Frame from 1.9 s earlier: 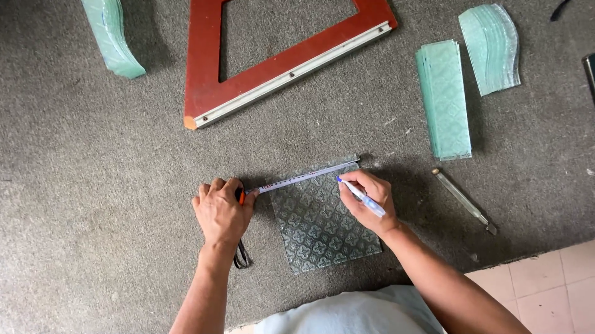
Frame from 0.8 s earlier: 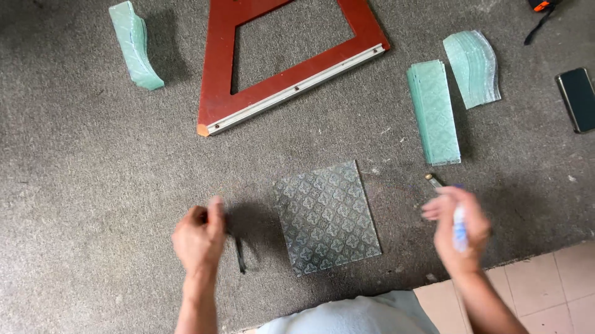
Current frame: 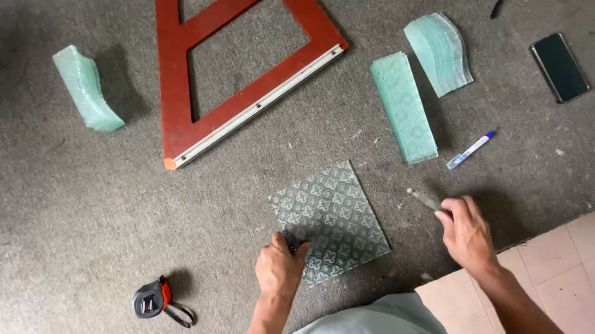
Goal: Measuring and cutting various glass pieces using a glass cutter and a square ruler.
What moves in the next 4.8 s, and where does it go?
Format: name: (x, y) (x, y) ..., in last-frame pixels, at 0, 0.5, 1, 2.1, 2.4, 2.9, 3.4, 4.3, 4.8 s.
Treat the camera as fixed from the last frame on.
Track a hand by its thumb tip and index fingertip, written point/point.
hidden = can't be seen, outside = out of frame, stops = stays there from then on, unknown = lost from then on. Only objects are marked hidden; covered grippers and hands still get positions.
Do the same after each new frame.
brass-capped glass cutter: (430, 203) (387, 251) (408, 251) (394, 272) (401, 261) (406, 260) (401, 256) (427, 268) (395, 198)
red triangular square ruler: (228, 32) (244, 13) (256, 122) (256, 186) (260, 183) (265, 182) (264, 181) (260, 191) (269, 184)
patterned glass sheet: (329, 223) (341, 215) stops
left hand: (305, 242)/(278, 241) (294, 94)/(263, 56) (296, 237)/(283, 205) (288, 293)/(272, 259) (297, 293)/(278, 257) (345, 271)/(329, 236) (344, 274)/(331, 240) (347, 277)/(335, 227) (349, 278)/(339, 225)
right hand: (438, 210)/(446, 204) (378, 278)/(379, 282) (394, 275)/(386, 272) (364, 259)/(362, 260) (369, 259)/(366, 260) (368, 257)/(365, 259) (366, 257)/(366, 258) (397, 246)/(387, 254) (383, 183)/(381, 178)

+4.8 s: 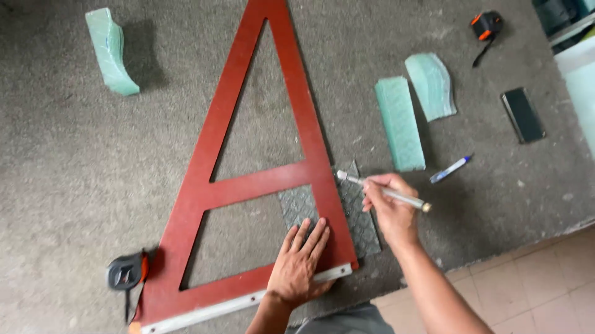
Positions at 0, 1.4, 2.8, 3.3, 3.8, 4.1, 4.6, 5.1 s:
brass-capped glass cutter: (384, 190) (375, 281) (515, 163) stops
red triangular square ruler: (258, 185) (257, 185) (297, 10) stops
patterned glass sheet: (328, 217) (328, 217) (332, 202) (339, 211) (364, 217) (366, 221) (329, 226) (317, 215)
patterned glass strip: hidden hidden hidden hidden hidden hidden (426, 154) (428, 95)
left hand: (332, 280)/(324, 228) (330, 285)/(326, 230) (294, 236)/(295, 238) (315, 255)/(325, 262) (330, 243)/(343, 252) (336, 239)/(352, 270) (323, 243)/(344, 269) (343, 236)/(334, 244)
right hand: (367, 186)/(365, 182) (364, 257)/(372, 263) (401, 229)/(394, 222) (380, 229)/(372, 222) (376, 234)/(378, 254) (370, 237)/(377, 257) (400, 206)/(406, 226) (401, 150)/(404, 173)

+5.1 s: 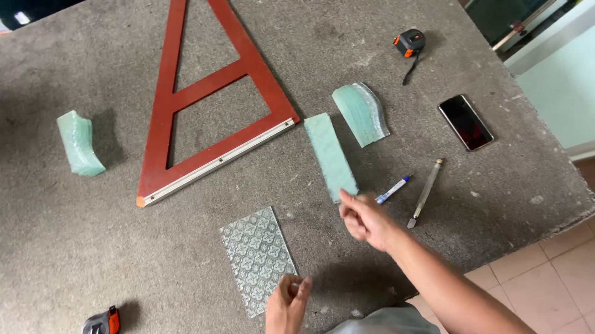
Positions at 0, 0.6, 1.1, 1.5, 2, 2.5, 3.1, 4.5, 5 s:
black and orange tape measure: (101, 324) (101, 324) (101, 324) (142, 294) outside (231, 321) (242, 308) (261, 292) (260, 293)
blue and white marker pen: (393, 189) (397, 208) (428, 256) (379, 303) outside (373, 269) (356, 268) (345, 297) (343, 296)
patterned glass sheet: (259, 261) (280, 260) stops
patterned glass strip: (331, 156) (346, 160) (372, 148) stops
left hand: (305, 277)/(302, 283) (366, 173)/(329, 131) (211, 250)/(164, 245) (161, 294)/(153, 287) outside (252, 311)/(235, 308) (259, 300)/(244, 290) (274, 290)/(262, 282) (274, 289)/(261, 284)
right hand: (346, 195)/(350, 216) (409, 207)/(407, 199) (412, 254)/(406, 242) (366, 301)/(367, 290) outside (352, 266)/(361, 260) (338, 265)/(349, 259) (329, 288)/(331, 283) (326, 288)/(329, 283)

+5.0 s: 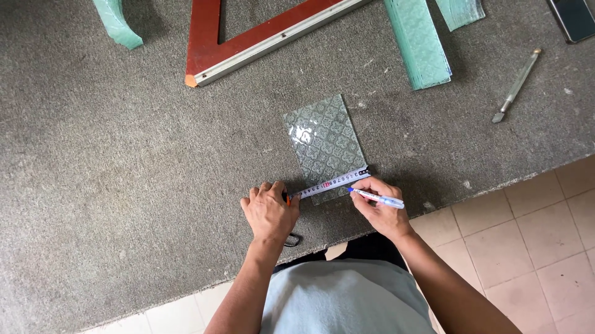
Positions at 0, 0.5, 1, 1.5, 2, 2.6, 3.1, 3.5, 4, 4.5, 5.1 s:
black and orange tape measure: (285, 199) (285, 198) (285, 198) (285, 197) (261, 157) (248, 123) (247, 124) (249, 124) (249, 122) (388, 170) (480, 67)
blue and white marker pen: (377, 197) (375, 195) (374, 195) (375, 194) (391, 187) (342, 129) (331, 125) (331, 125) (347, 128) (409, 178) (486, 58)
left hand: (297, 198)/(282, 193) (297, 198)/(282, 193) (296, 198)/(281, 192) (296, 198)/(282, 190) (276, 157)/(264, 155) (260, 126)/(248, 122) (258, 126)/(247, 121) (260, 127)/(248, 120) (263, 124)/(249, 120) (376, 139)/(373, 157) (316, 155)/(284, 161)
right hand: (353, 193)/(356, 189) (352, 192)/(354, 188) (351, 192)/(354, 188) (352, 192)/(354, 188) (365, 183)/(364, 180) (317, 126)/(317, 122) (309, 120)/(311, 118) (309, 118)/(312, 116) (324, 118)/(323, 117) (389, 172)/(387, 155) (467, 86)/(487, 47)

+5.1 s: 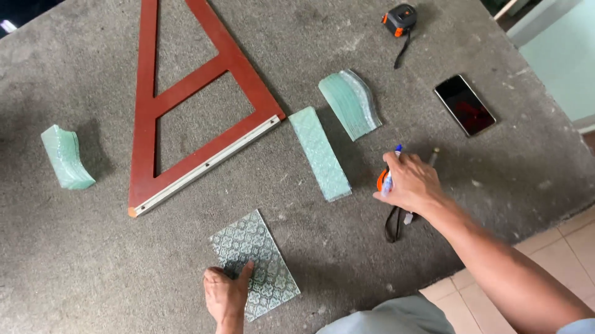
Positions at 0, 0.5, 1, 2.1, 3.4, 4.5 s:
black and orange tape measure: (384, 182) (397, 184) stops
blue and white marker pen: (390, 172) (366, 142) stops
brass-capped glass cutter: (430, 162) (433, 183) (475, 215) (314, 307) (313, 302) (285, 253)
red triangular square ruler: (191, 85) (191, 85) (197, 92) (201, 259) (202, 256) (215, 250)
patterned glass sheet: (255, 263) (276, 254) stops
left hand: (252, 265)/(221, 275) (252, 216)/(217, 212) (249, 167)/(221, 146) outside/(233, 329) outside/(234, 324) (280, 316)/(255, 259)
right hand: (376, 199)/(388, 163) (427, 185)/(450, 167) (464, 227)/(462, 224) (305, 319)/(310, 323) (303, 314)/(311, 321) (264, 245)/(264, 239)

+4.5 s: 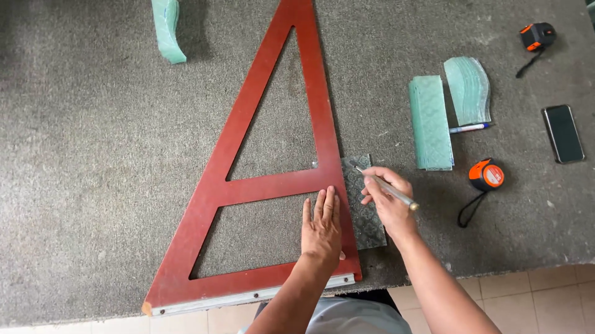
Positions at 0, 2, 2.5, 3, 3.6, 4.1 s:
brass-capped glass cutter: (387, 188) hidden hidden (539, 187) (531, 183) (531, 183)
red triangular square ruler: (271, 186) outside stops
patterned glass sheet: (351, 204) (351, 204) hidden hidden (342, 194) (350, 198)

